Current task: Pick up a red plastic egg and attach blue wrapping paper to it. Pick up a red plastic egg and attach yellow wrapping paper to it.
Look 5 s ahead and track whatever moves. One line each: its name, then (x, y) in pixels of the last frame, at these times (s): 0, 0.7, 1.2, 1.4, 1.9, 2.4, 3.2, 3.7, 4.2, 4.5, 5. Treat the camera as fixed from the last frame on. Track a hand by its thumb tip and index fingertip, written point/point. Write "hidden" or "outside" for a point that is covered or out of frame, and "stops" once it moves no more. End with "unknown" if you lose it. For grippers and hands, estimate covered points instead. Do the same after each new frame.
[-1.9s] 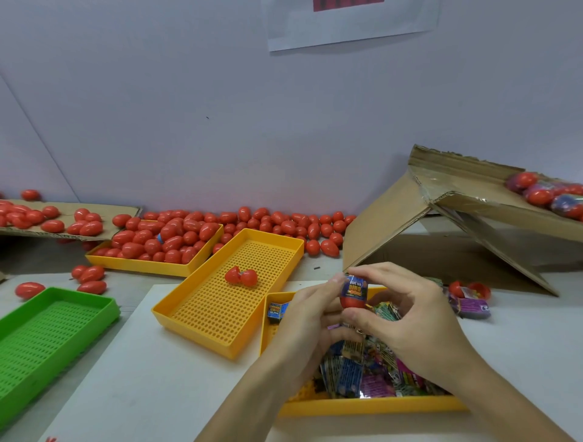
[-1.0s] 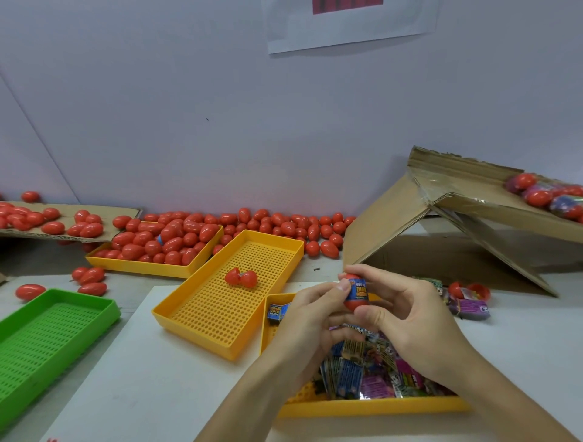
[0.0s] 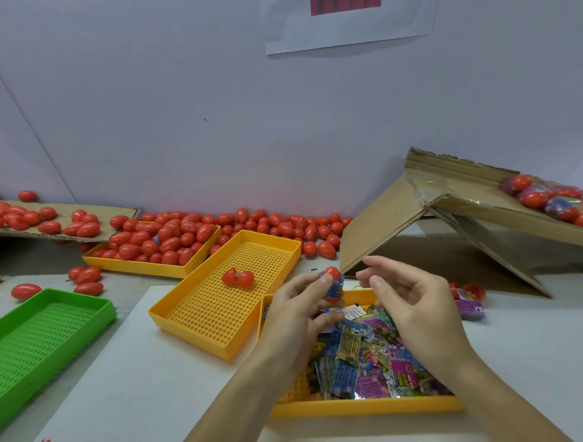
red plastic egg in blue wrapper: (332, 283) (501, 185) stops
red plastic egg: (326, 250) (331, 242) (334, 239) (334, 238) (319, 253) (311, 281) (315, 293) (321, 297) (314, 291) (314, 292) (319, 295)
yellow wrapper sleeve: hidden hidden hidden hidden hidden (353, 299) (362, 295) (360, 289) (356, 289) (355, 286) (359, 292)
left hand: (334, 278)/(338, 279) (425, 134)/(409, 153) (332, 254)/(335, 243) (333, 251)/(332, 242) (335, 247)/(326, 242) (323, 280)/(322, 278) (354, 282)/(350, 292) (366, 302)/(356, 292) (354, 289)/(344, 296) (353, 286)/(352, 298) (358, 290)/(356, 307)
right hand: (371, 279)/(363, 259) (373, 274)/(367, 259) (371, 284)/(357, 270) (376, 285)/(358, 273) (332, 367)/(338, 338) (356, 296)/(354, 302) (363, 299)/(360, 291) (377, 283)/(362, 277) (373, 283)/(357, 275) (367, 279)/(355, 283) (367, 282)/(354, 280)

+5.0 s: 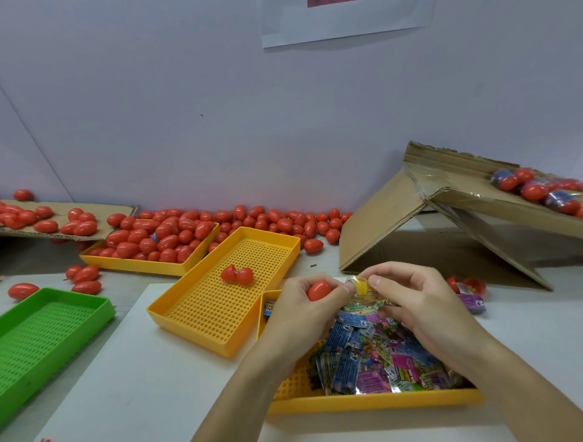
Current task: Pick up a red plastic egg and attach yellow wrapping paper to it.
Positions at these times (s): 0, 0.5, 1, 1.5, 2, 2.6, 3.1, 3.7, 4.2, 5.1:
red plastic egg: (319, 291) (318, 287) (345, 288) (343, 284) (345, 277) (322, 280) (340, 279) (346, 285) (345, 285) (359, 296)
yellow wrapper sleeve: (359, 287) (367, 284) (367, 270) (363, 270) (367, 267) (369, 265) (370, 263) (360, 268) (353, 272) (365, 280)
left hand: (358, 285)/(356, 302) (356, 283)/(354, 291) (361, 294)/(342, 276) (363, 290)/(336, 272) (352, 275)/(350, 276) (324, 264)/(345, 279) (353, 285)/(342, 272) (366, 293)/(351, 273) (364, 294)/(339, 269) (376, 308)/(351, 279)
right hand: (367, 277)/(354, 275) (373, 268)/(359, 285) (380, 261)/(368, 271) (376, 265)/(362, 269) (384, 259)/(367, 268) (383, 256)/(368, 262) (386, 256)/(369, 263) (374, 265)/(360, 263) (368, 275)/(357, 256) (370, 287)/(356, 259)

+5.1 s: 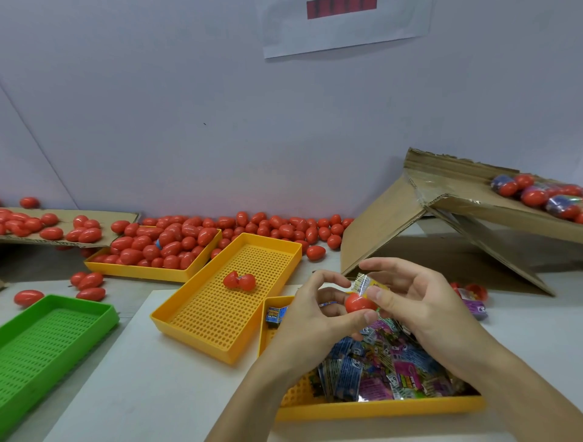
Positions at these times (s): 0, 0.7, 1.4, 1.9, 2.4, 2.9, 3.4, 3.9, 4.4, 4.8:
red plastic egg: (360, 303) (359, 304) (359, 300) (356, 293) (353, 293) (358, 291) (360, 294) (354, 298) stops
yellow wrapper sleeve: (366, 286) (368, 290) (366, 285) (360, 279) (357, 280) (355, 278) (357, 282) (350, 292) (348, 293) (350, 296)
left hand: (377, 314)/(352, 285) (375, 317)/(353, 287) (356, 284)/(359, 288) (349, 279)/(354, 286) (352, 276)/(350, 287) (355, 282)/(361, 289) (358, 282)/(362, 295) (367, 286)/(383, 302) (364, 283)/(381, 301) (370, 284)/(383, 313)
right hand: (371, 293)/(357, 266) (369, 301)/(355, 268) (366, 298)/(357, 264) (350, 308)/(352, 274) (351, 308)/(349, 275) (354, 304)/(348, 272) (350, 310)/(348, 275) (351, 321)/(342, 285) stops

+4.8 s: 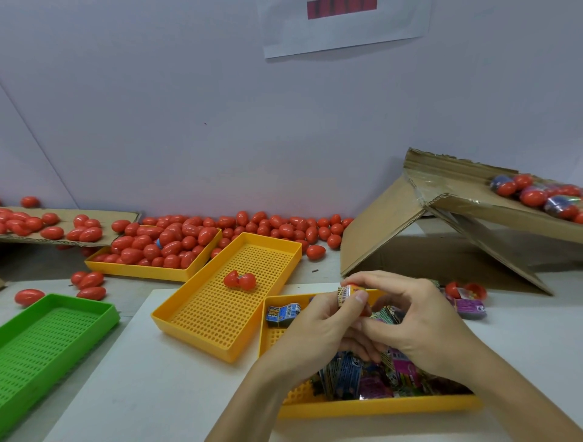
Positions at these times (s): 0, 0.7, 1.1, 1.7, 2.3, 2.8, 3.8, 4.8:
red plastic egg: (354, 299) (351, 294) (351, 297) (356, 296) (358, 290) (355, 291) (341, 280) (512, 190)
yellow wrapper sleeve: (350, 295) (347, 293) (347, 295) (358, 293) (358, 287) (356, 288) (341, 282) (511, 192)
left hand: (370, 283)/(383, 312) (366, 283)/(382, 303) (367, 283)/(381, 307) (352, 279)/(374, 290) (348, 282)/(363, 287) (343, 282)/(372, 292) (354, 284)/(343, 279) (320, 250)/(320, 247)
right hand: (354, 318)/(339, 285) (354, 315)/(343, 279) (353, 321)/(340, 280) (349, 313)/(344, 270) (354, 310)/(347, 266) (347, 315)/(347, 265) (356, 293)/(348, 259) (371, 300)/(347, 296)

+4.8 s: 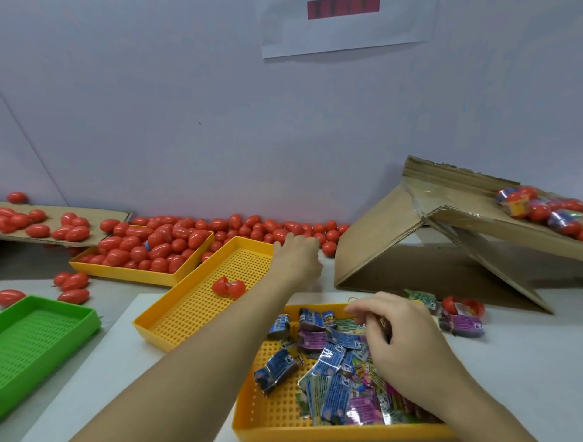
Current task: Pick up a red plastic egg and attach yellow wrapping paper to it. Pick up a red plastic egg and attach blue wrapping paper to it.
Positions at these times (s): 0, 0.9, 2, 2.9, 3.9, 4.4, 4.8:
red plastic egg: hidden (311, 290) (300, 307) (307, 324) (306, 330) stops
blue wrapper sleeve: hidden hidden (342, 323) (348, 315) (345, 316) (353, 316) (349, 326)
left hand: (314, 258)/(314, 255) (318, 279)/(313, 275) (313, 301)/(320, 301) (347, 314)/(340, 336) (341, 305)/(334, 331) (352, 318)/(345, 337) (342, 312)/(339, 333)
right hand: (364, 315)/(339, 310) (345, 334)/(338, 336) (356, 318)/(352, 323) (352, 304)/(345, 297) (350, 314)/(347, 312) (353, 310)/(351, 305) (349, 326)/(335, 286)

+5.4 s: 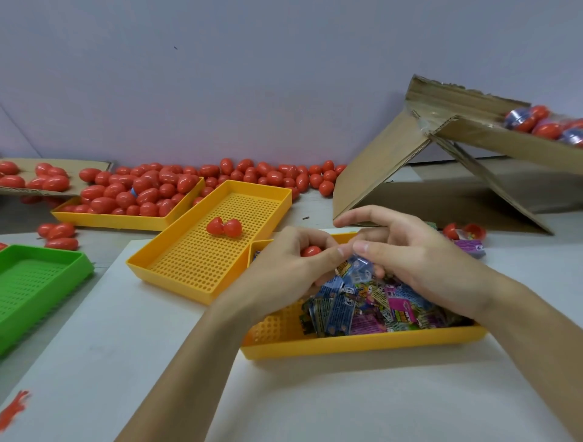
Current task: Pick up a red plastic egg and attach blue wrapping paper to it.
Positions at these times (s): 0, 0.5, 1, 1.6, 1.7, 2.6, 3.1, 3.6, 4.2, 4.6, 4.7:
red plastic egg: (312, 253) (306, 244) (316, 256) (332, 245) (337, 245) (331, 239) (334, 240) (335, 234) (338, 242) stops
blue wrapper sleeve: (356, 267) (349, 261) (355, 277) (363, 224) (361, 225) (352, 229) (347, 225) (352, 229) (355, 235) (353, 240) (352, 241)
left hand: (355, 244)/(338, 274) (338, 242)/(338, 258) (351, 254)/(350, 271) (347, 250)/(342, 230) (351, 252)/(341, 231) (350, 252)/(337, 229) (354, 257)/(330, 231) (348, 238)/(329, 220) (358, 253)/(341, 231) (358, 258)/(341, 234) (358, 258)/(341, 234)
right hand: (352, 243)/(332, 221) (354, 239)/(338, 231) (347, 254)/(342, 271) (371, 206)/(365, 212) (369, 207)/(363, 212) (360, 227)/(350, 226) (356, 238)/(361, 209) (351, 244)/(355, 204) (355, 234)/(355, 208) (353, 231)/(352, 212) (350, 231)/(352, 214)

